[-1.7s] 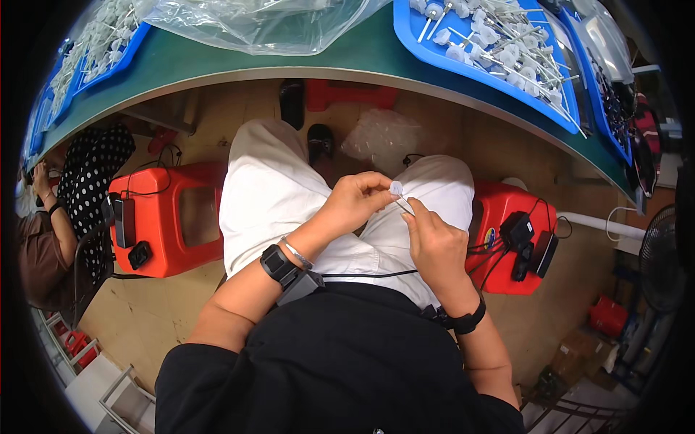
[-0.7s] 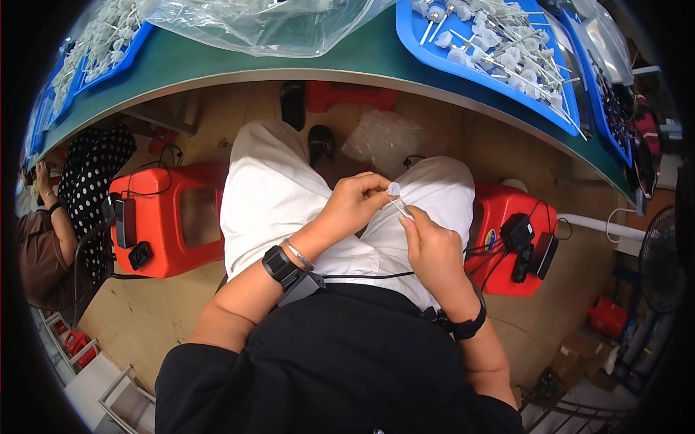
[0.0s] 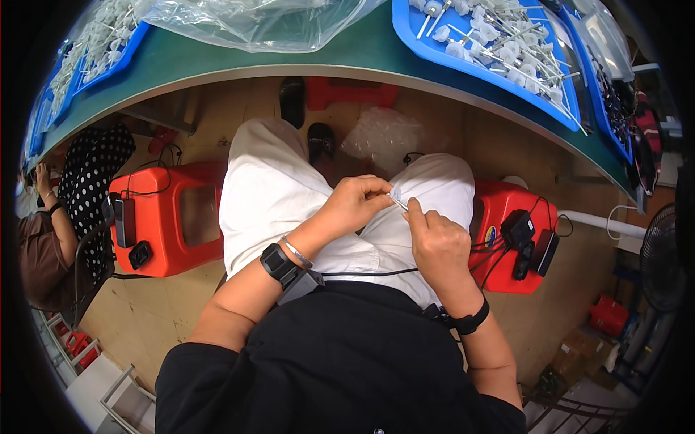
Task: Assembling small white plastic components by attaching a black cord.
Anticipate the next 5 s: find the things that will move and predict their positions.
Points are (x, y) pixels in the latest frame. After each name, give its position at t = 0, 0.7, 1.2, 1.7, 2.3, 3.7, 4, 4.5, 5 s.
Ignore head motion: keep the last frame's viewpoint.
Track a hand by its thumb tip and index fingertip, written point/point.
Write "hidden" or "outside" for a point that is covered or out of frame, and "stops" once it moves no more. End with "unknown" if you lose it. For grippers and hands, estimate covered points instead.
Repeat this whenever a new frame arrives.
right hand: (410, 219)/(416, 202) (407, 218)/(414, 204) (411, 217)/(415, 204) (411, 218)/(417, 202) (410, 221)/(416, 202) (408, 214)/(398, 225) stops

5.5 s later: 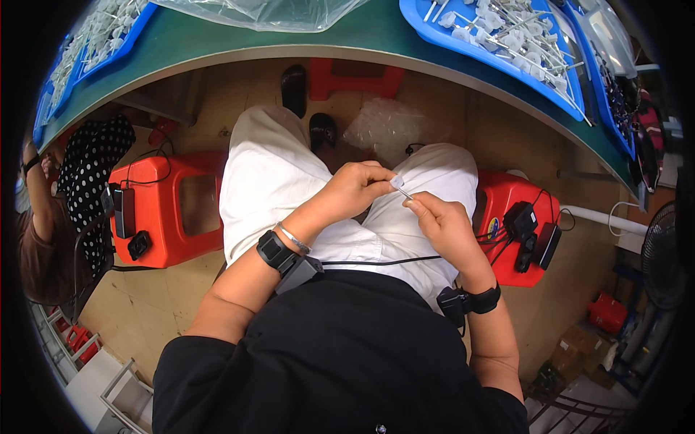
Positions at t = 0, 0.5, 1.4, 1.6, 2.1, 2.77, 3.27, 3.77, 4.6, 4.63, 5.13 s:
white plastic component with stem: (396, 181) (396, 179) (395, 182) (399, 182) (396, 178) (386, 166) (390, 148) (394, 148) (403, 33) (403, 33) hidden
small metal snips: (407, 195) (410, 198) (410, 194) (416, 187) (411, 192) (413, 189) (420, 182) (418, 182) (427, 170) (427, 168) (551, 155)
left hand: (393, 188)/(397, 181) (391, 184)/(395, 179) (394, 191)/(394, 188) (397, 187)/(401, 184) (394, 182)/(395, 181) (389, 177)/(397, 163) (397, 158)/(404, 140) (405, 158)/(410, 146) (412, 35)/(428, 8) outside unknown
right hand: (410, 205)/(411, 205) (413, 209)/(419, 204) (416, 204)/(422, 190) (415, 201)/(418, 192) (414, 203)/(417, 194) (417, 203)/(419, 195) (423, 195)/(422, 190) (421, 192)/(418, 189) (428, 182)/(416, 182) (429, 180)/(418, 181) (549, 164)/(541, 149)

